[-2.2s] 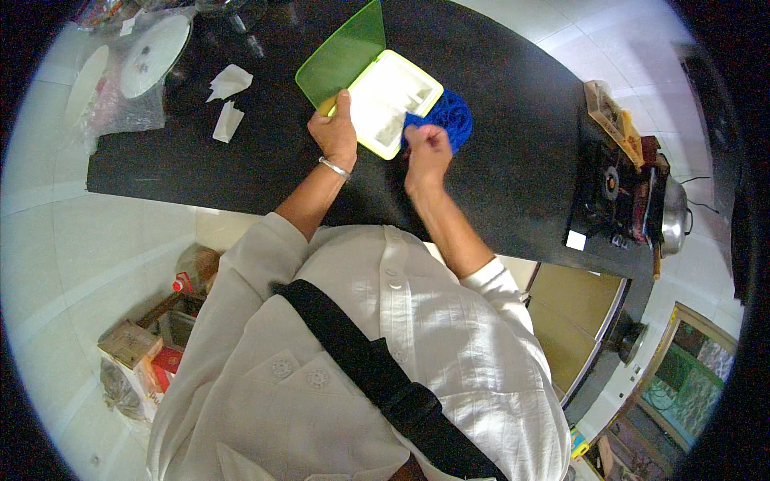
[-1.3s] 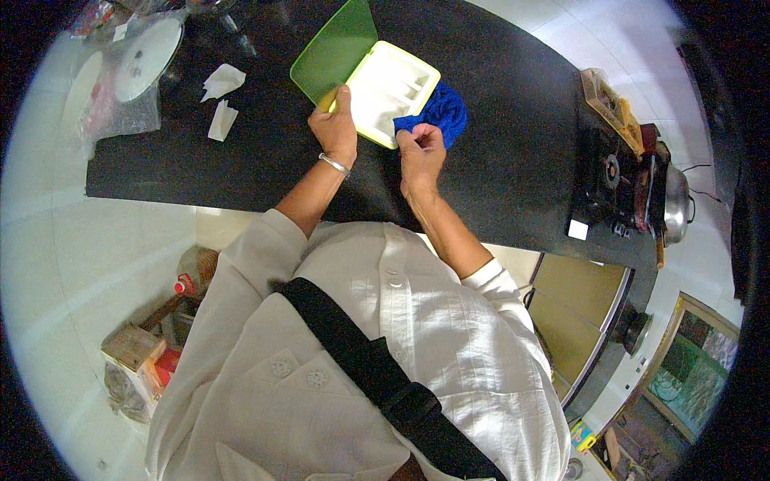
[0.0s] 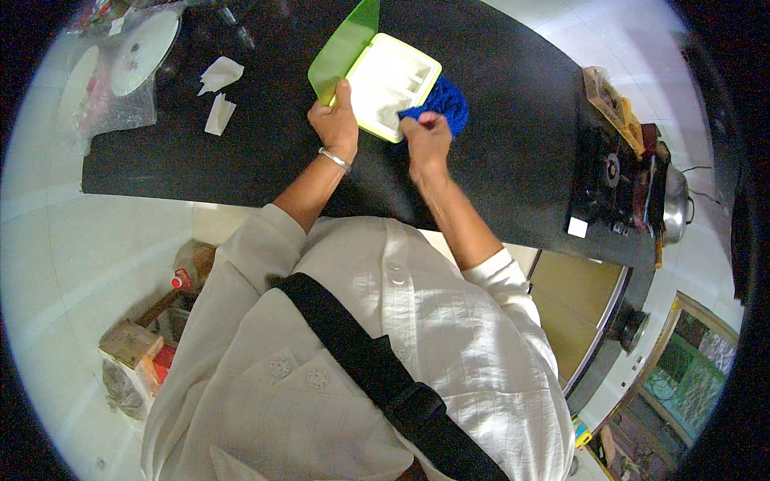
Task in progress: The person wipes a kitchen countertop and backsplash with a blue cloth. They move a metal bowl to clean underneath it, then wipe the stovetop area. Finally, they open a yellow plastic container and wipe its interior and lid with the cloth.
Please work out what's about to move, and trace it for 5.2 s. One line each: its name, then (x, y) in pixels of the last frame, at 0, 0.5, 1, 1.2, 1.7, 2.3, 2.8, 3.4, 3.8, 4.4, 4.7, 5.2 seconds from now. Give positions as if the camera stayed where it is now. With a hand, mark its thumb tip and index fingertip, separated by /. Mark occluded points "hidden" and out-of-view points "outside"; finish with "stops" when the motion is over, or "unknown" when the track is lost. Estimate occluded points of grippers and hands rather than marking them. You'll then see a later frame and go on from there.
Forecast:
yellow-green plastic container with hinged lid: (386, 85) (387, 80) (387, 76) (390, 69) (390, 71) (392, 95) (398, 117) (393, 122) (398, 118) stops
blue cloth: (444, 105) (444, 101) (443, 114) (434, 120) (442, 115) (490, 116) (479, 101) (448, 85) (464, 87) (462, 109) (462, 103) (490, 105)
left hand: (345, 81)/(346, 85) (344, 84)/(351, 89) (332, 95)/(343, 77) (340, 95)/(347, 78) (347, 92)/(348, 78) (356, 88)/(361, 75) (350, 83)/(366, 84) (341, 82)/(357, 93) (343, 81)/(364, 88) (342, 82)/(362, 89) (344, 81)/(362, 88) (316, 79)/(335, 70)
right hand: (402, 119)/(419, 117) (413, 113)/(422, 111) (392, 135)/(394, 128) (358, 111)/(358, 103) (382, 132)/(376, 116) (542, 94)/(540, 94) (409, 85)/(399, 74) (373, 103)/(356, 93) (404, 98)/(391, 87) (446, 95)/(430, 84) (475, 98)/(468, 89) (481, 48)/(455, 51)

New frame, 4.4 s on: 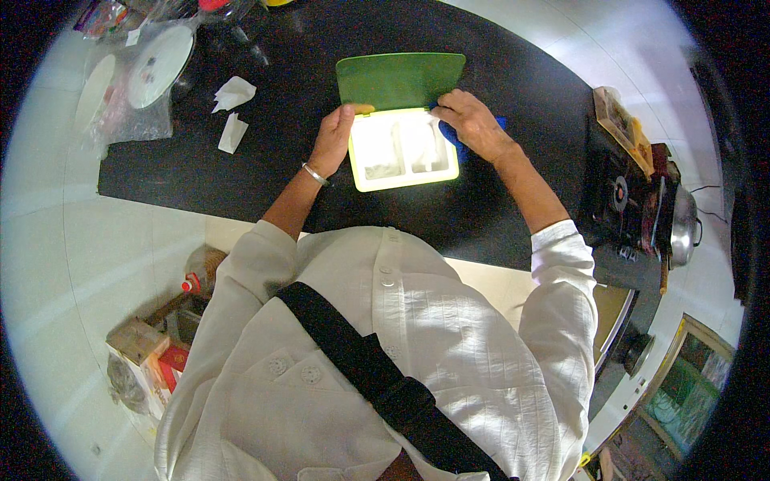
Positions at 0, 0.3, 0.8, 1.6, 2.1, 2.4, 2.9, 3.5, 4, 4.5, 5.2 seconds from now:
yellow-green plastic container with hinged lid: (403, 144) (403, 143) (402, 144) (402, 148) (367, 90) (362, 58) (354, 6) outside stops
blue cloth: (463, 138) (466, 130) (489, 137) (489, 137) (489, 137) (470, 126) (465, 119) (459, 111) (359, 116) (245, 109) (179, 102)
crumpled white paper scrap: (235, 93) (235, 93) (235, 93) (235, 93) (235, 93) (235, 93) (235, 93) (235, 93) (249, 94) (233, 165) (210, 216)
folded white paper strip: (232, 133) (232, 133) (232, 133) (232, 133) (232, 133) (232, 133) (232, 133) (232, 133) (232, 133) (233, 193) (215, 241)
left hand: (350, 107)/(370, 113) (351, 106)/(369, 112) (324, 104)/(343, 94) (357, 174)/(358, 174) (333, 113)/(329, 114) (317, 61)/(313, 65) (316, 9)/(318, 12) (295, 89)/(287, 67) (256, 121)/(249, 93) (236, 175)/(232, 168) (217, 232)/(211, 226)
right hand: (451, 121)/(436, 110) (482, 123)/(474, 114) (486, 74)/(461, 76) (461, 162)/(463, 156) (426, 133)/(430, 112) (468, 124)/(494, 108) unknown

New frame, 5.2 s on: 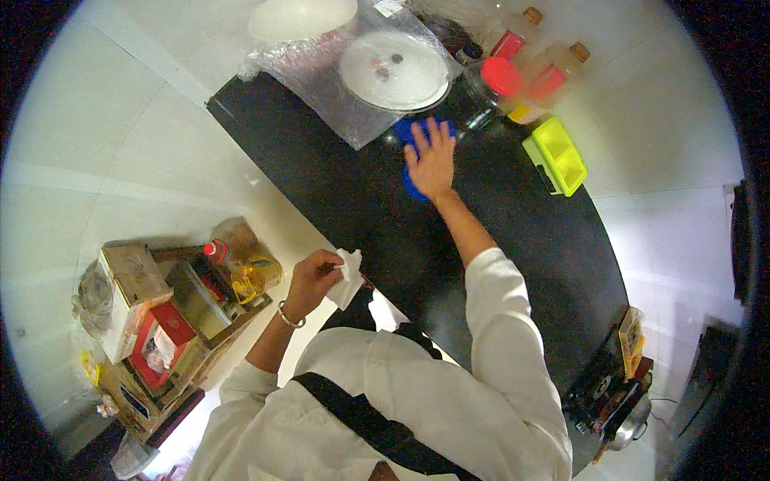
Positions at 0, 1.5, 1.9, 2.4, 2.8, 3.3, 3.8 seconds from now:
blue cloth: (422, 152) (496, 326) (512, 346) (421, 221) (398, 161) (405, 252) (316, 138)
crumpled white paper scrap: (349, 261) (572, 291) (567, 310) stops
folded white paper strip: (344, 290) (554, 304) (550, 324) stops
left hand: (338, 274)/(337, 264) (559, 289)/(562, 286) (530, 295)/(542, 281) (367, 250)/(350, 226) (337, 236)/(320, 210) (296, 201)/(291, 180) (275, 202)/(267, 179)
right hand: (404, 151)/(413, 128) (473, 337)/(487, 320) (487, 347)/(511, 333) (401, 218)/(408, 191) (371, 158)/(389, 134) (384, 264)/(400, 236) (323, 136)/(337, 115)

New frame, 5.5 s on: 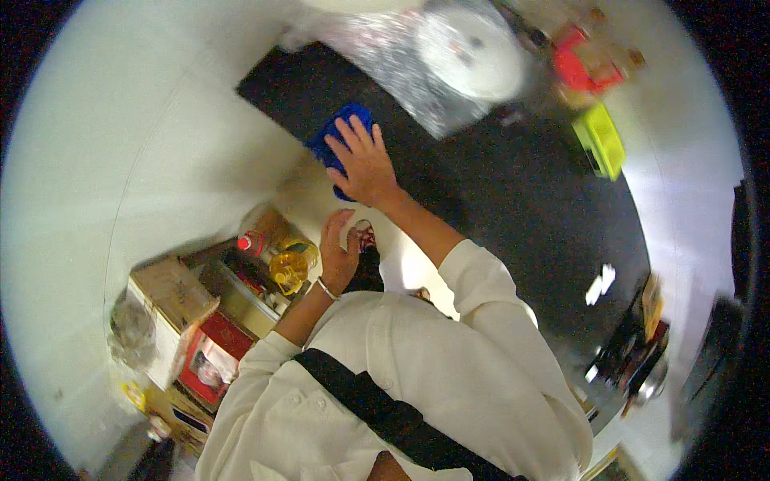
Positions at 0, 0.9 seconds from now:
blue cloth: (344, 143) (549, 333)
left hand: (351, 229)/(351, 212) (517, 347)/(529, 343)
right hand: (333, 169)/(332, 138) (541, 335)/(550, 329)

